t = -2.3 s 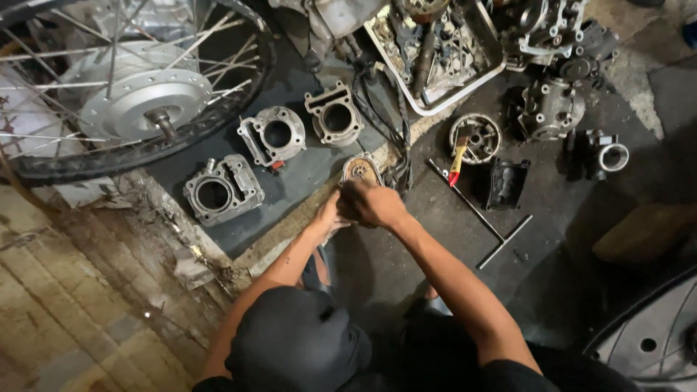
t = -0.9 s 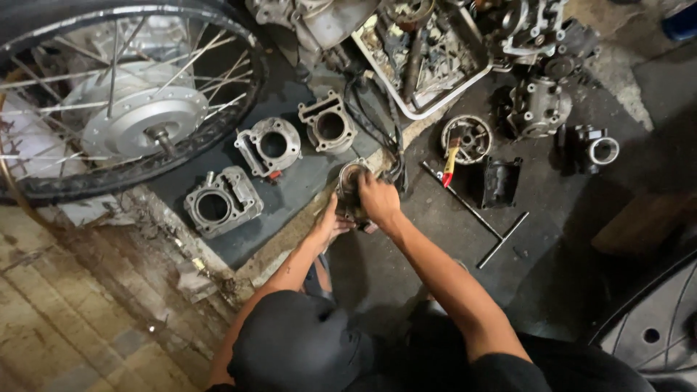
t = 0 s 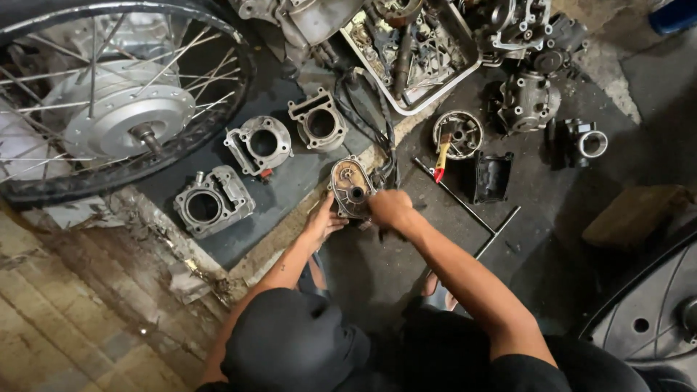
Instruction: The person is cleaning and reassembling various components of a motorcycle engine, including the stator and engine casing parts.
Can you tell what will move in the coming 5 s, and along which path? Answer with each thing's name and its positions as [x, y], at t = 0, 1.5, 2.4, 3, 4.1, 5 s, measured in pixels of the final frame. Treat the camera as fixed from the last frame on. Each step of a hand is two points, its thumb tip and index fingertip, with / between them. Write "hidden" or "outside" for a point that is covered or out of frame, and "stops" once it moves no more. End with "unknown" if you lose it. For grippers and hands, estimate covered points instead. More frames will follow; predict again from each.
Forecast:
dark cleaning rag: [383, 226] [505, 177] [500, 184] stops
left hand: [331, 191]/[329, 201] [349, 206]/[323, 197] [344, 203]/[325, 190] [340, 199]/[321, 188] [343, 198]/[320, 185] [347, 202]/[322, 196]
right hand: [379, 214]/[379, 210] [505, 188]/[515, 166] [427, 189]/[430, 179] [379, 203]/[380, 211] [381, 197]/[380, 198] [382, 188]/[386, 193]

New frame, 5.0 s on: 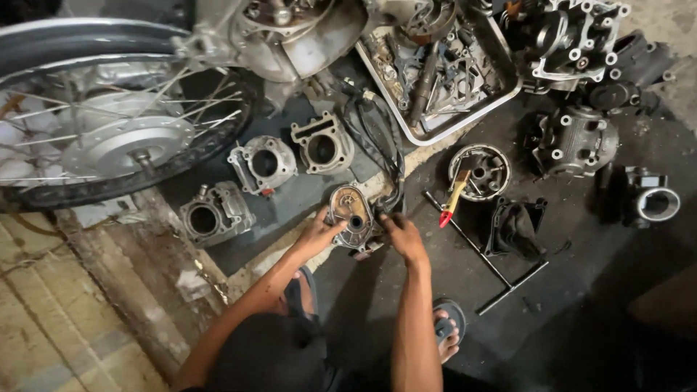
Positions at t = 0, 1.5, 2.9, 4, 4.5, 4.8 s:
stator assembly with metal plate and cable: [352, 216] [339, 224] [338, 214] [336, 186] [340, 183] [335, 177]
left hand: [345, 224]/[326, 213] [335, 225]/[312, 216] [320, 211]/[316, 197] [277, 161]/[303, 168] [274, 167]/[298, 162] [283, 164]/[300, 155]
right hand: [381, 215]/[389, 219] [359, 225]/[368, 227] [364, 214]/[371, 218] [399, 195]/[377, 178] [409, 193]/[391, 173] [391, 190]/[380, 173]

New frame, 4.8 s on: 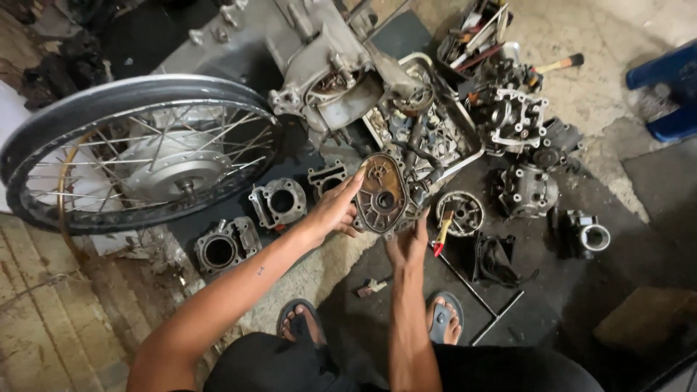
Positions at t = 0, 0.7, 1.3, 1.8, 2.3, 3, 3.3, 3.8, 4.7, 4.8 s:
stator assembly with metal plate and cable: [383, 194] [378, 175] [370, 152] [373, 143] [372, 135] [360, 130] [352, 129] [349, 114] [346, 109] [347, 108]
left hand: [363, 173]/[359, 175] [362, 149]/[348, 169] [337, 119]/[342, 147] [336, 126]/[336, 142] [350, 136]/[331, 144] [370, 150]/[348, 154] [365, 144]/[347, 149] [355, 137]/[329, 134] [356, 126]/[321, 120] [355, 132]/[320, 126]
right hand: [423, 208]/[412, 197] [423, 188]/[397, 173] [405, 152]/[381, 138] [402, 138]/[380, 132] [395, 125]/[391, 120] [382, 114]/[395, 119] [371, 113]/[388, 120] [355, 100]/[384, 109] [345, 115]/[375, 104] [349, 114]/[381, 106]

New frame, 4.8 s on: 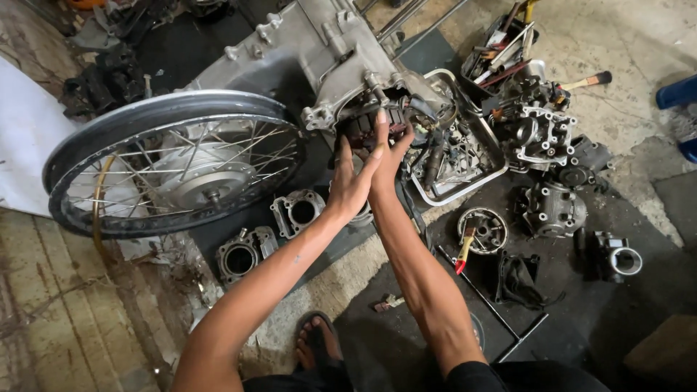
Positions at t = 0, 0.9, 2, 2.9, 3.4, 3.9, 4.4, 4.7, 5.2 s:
stator assembly with metal plate and cable: [374, 121] [376, 129] [392, 140] [378, 121] [366, 109] [372, 113] [380, 114] [376, 113] [376, 118]
left hand: [384, 147]/[346, 139] [392, 159]/[352, 133] [392, 191]/[372, 173] [390, 164]/[361, 124] [381, 153]/[353, 122] [372, 142]/[357, 130] [376, 146]/[358, 135] stops
right hand: [375, 127]/[406, 119] [388, 113]/[408, 121] [428, 133]/[405, 128] [411, 99]/[389, 108] [403, 99]/[372, 113] [401, 101]/[379, 108] [395, 107]/[387, 115] [382, 112]/[396, 114] [395, 105]/[388, 104]

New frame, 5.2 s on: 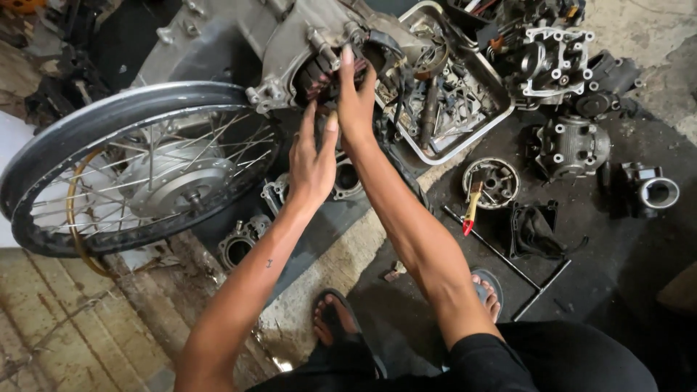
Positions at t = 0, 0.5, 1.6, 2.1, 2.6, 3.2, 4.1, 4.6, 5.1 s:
stator assembly with metal plate and cable: [331, 78] [333, 76] [343, 67] [343, 65] [344, 67] [343, 62] [348, 65] stops
left hand: [333, 123]/[314, 105] [317, 125]/[312, 116] [306, 104]/[277, 59] [299, 110]/[276, 62] [298, 108]/[277, 63] [298, 108]/[276, 67] [297, 105]/[279, 65] [320, 96]/[295, 11] [309, 87]/[276, 26]
right hand: [347, 58]/[349, 54] [350, 56]/[355, 55] [341, 65]/[368, 56] [317, 70]/[357, 51] [318, 68]/[349, 54] [317, 70]/[355, 61] [318, 70]/[370, 58] [323, 68]/[361, 58] [321, 76]/[370, 58]

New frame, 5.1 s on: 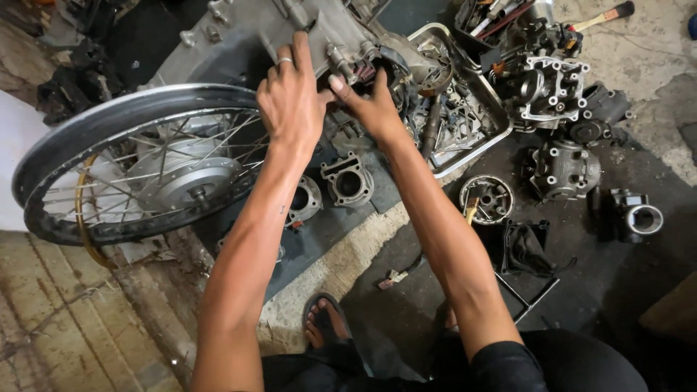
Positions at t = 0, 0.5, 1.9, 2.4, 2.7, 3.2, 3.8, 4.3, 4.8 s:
right hand: [334, 84]/[381, 69] [336, 83]/[353, 81] [337, 86]/[368, 85] [336, 88]/[351, 84] [345, 84]/[362, 84] [342, 88]/[361, 80] [345, 85]/[357, 85] [345, 91]/[362, 83] [336, 94]/[364, 85]

